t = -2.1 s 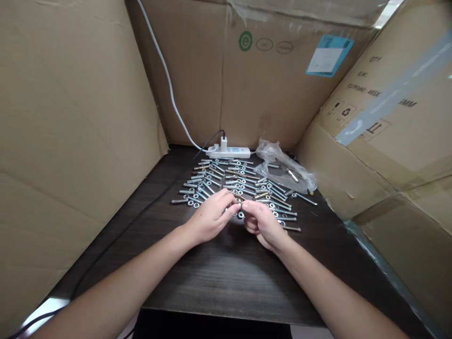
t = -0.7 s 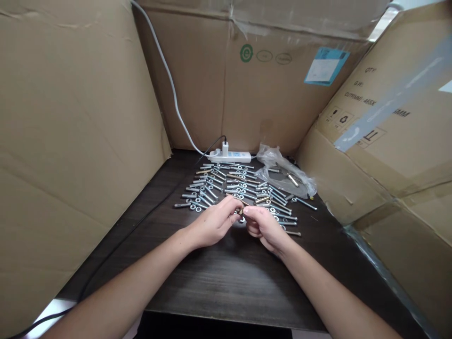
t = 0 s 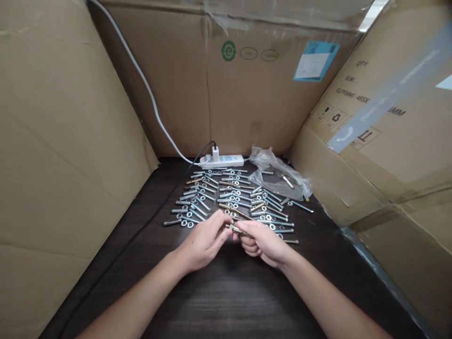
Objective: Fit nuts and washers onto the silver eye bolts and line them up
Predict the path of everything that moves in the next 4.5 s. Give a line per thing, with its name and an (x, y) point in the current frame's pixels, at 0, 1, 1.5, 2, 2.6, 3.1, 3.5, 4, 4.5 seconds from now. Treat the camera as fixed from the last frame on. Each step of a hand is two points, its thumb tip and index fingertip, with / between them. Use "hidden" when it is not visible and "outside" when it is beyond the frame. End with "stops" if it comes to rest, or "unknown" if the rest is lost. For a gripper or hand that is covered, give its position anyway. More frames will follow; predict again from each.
brass-tinted bolt with nut: (237, 230) (270, 180) stops
long brass-tinted bolt: (287, 241) (287, 241) (287, 241) (278, 244) (244, 236) (236, 240) (238, 254) (236, 243) (236, 246)
left hand: (229, 231)/(233, 228) (222, 227)/(226, 228) (230, 237)/(234, 240) (247, 257)/(255, 249) (238, 235)/(245, 228) (240, 238)/(244, 234) (249, 254)/(254, 254) (243, 239)/(240, 247) (242, 243)/(241, 250)
right hand: (239, 220)/(238, 236) (269, 189)/(264, 186) (273, 201)/(269, 202) (297, 248)/(290, 241) (252, 233)/(251, 231) (239, 241)/(234, 240) (241, 254)/(237, 232) (274, 213)/(266, 211) (284, 247)/(286, 245)

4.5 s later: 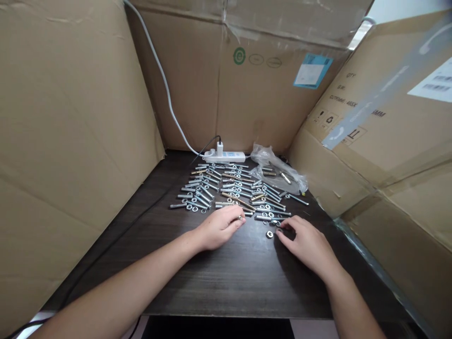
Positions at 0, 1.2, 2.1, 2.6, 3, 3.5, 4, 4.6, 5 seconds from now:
flat metal washer: (280, 232) (287, 240) (287, 238) (286, 237) (286, 237) (285, 237) (240, 211) stops
left hand: (244, 221)/(243, 228) (246, 227)/(242, 229) (242, 220)/(238, 225) (243, 221)/(238, 225) (243, 221)/(237, 227) (243, 222)/(238, 227) (241, 218)/(242, 220) (240, 216)/(239, 218) (240, 214)/(238, 216)
right hand: (282, 231)/(283, 230) (294, 245)/(288, 239) (294, 240)/(292, 238) (292, 241)/(291, 238) (292, 242)/(292, 239) (287, 239)/(294, 241) (243, 210)/(243, 220) (246, 217)/(238, 211) (246, 219)/(234, 206)

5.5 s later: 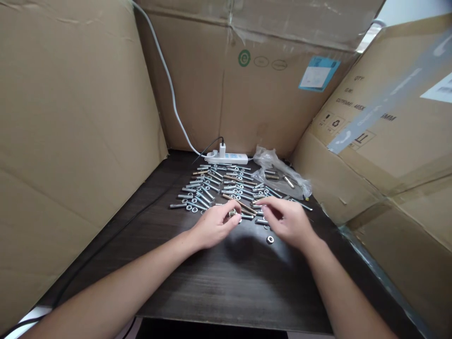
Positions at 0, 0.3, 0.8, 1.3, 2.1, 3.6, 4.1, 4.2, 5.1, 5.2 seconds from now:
long brass-tinted bolt: (234, 214) (236, 215) (236, 216) (237, 222) (239, 220) (241, 214) stops
silver hex nut: (270, 239) (270, 239) (267, 237) (244, 222) (243, 219) (245, 213) stops
left hand: (240, 217)/(241, 217) (241, 215)/(242, 220) (241, 220)/(240, 223) (240, 228)/(247, 225) (241, 225)/(243, 224) (242, 219)/(245, 217) stops
right hand: (264, 211)/(257, 209) (275, 236)/(274, 233) (270, 238)/(269, 236) (243, 230)/(243, 221) (244, 225)/(242, 218) (247, 218)/(244, 213) (247, 220)/(242, 211) (247, 220)/(243, 212) (247, 219)/(247, 213) (247, 219)/(246, 210)

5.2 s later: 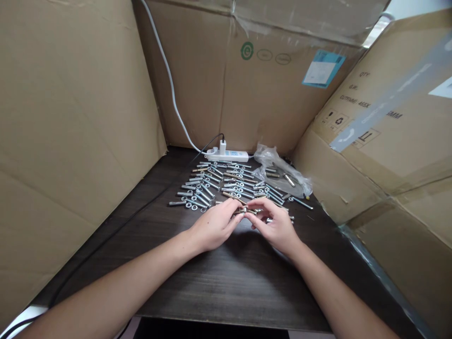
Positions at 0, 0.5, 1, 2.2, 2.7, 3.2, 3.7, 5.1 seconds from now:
right hand: (247, 217)/(247, 208) (247, 215)/(246, 211) (250, 216)/(246, 208) (252, 221)/(245, 210) (254, 210)/(259, 229) (250, 220)/(242, 212) (250, 218)/(244, 209) (247, 220)/(246, 224)

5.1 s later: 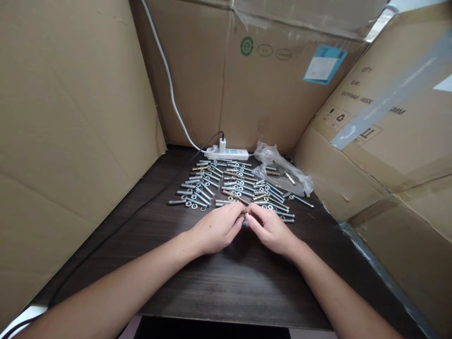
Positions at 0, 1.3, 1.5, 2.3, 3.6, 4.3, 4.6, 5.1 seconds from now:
long brass-tinted bolt: (245, 216) (270, 193) (281, 177) (275, 176) stops
silver hex nut: (246, 216) (263, 191) hidden hidden hidden hidden hidden hidden
silver bolt: hidden (246, 213) (246, 213) (246, 213) (240, 212) (245, 204) (243, 206) (243, 207)
left hand: (243, 220)/(246, 222) (241, 215)/(245, 206) (241, 218)/(246, 218) (235, 217)/(236, 221) (219, 206)/(221, 207) (227, 204)/(230, 203) (233, 208)/(235, 207) (234, 210)/(235, 208)
right hand: (247, 218)/(246, 222) (267, 195)/(262, 191) (282, 181)/(281, 179) (281, 180)/(275, 177) (251, 214)/(249, 213) (257, 206)/(253, 205) (253, 209)/(249, 205) (249, 212)/(243, 205)

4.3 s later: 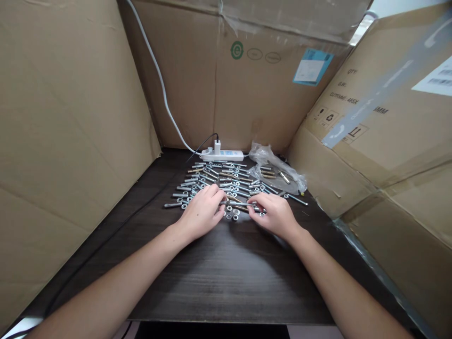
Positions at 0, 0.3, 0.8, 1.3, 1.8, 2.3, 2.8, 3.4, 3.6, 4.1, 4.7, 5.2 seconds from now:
flat silver washer: (222, 214) (222, 214) (222, 214) (222, 214) (222, 214) (222, 214) (222, 214) (222, 214) (222, 215) (226, 200) (227, 201) (230, 202)
left hand: (223, 205)/(226, 204) (229, 210)/(230, 208) (230, 211)/(231, 209) (229, 211)/(231, 209) (230, 213)/(232, 212) (231, 211)/(232, 209) (225, 209)/(226, 209) (222, 216)/(222, 216) (223, 213)/(221, 216) (226, 201)/(226, 204) (227, 205)/(230, 204) (229, 205)/(232, 205)
right hand: (252, 207)/(249, 206) (249, 209)/(244, 206) (244, 213)/(239, 206) (243, 213)/(238, 206) (243, 214)/(238, 209) (244, 210)/(240, 207) (251, 204)/(247, 201) (251, 204)/(247, 202) (250, 205)/(247, 203) (250, 205)/(247, 203) stops

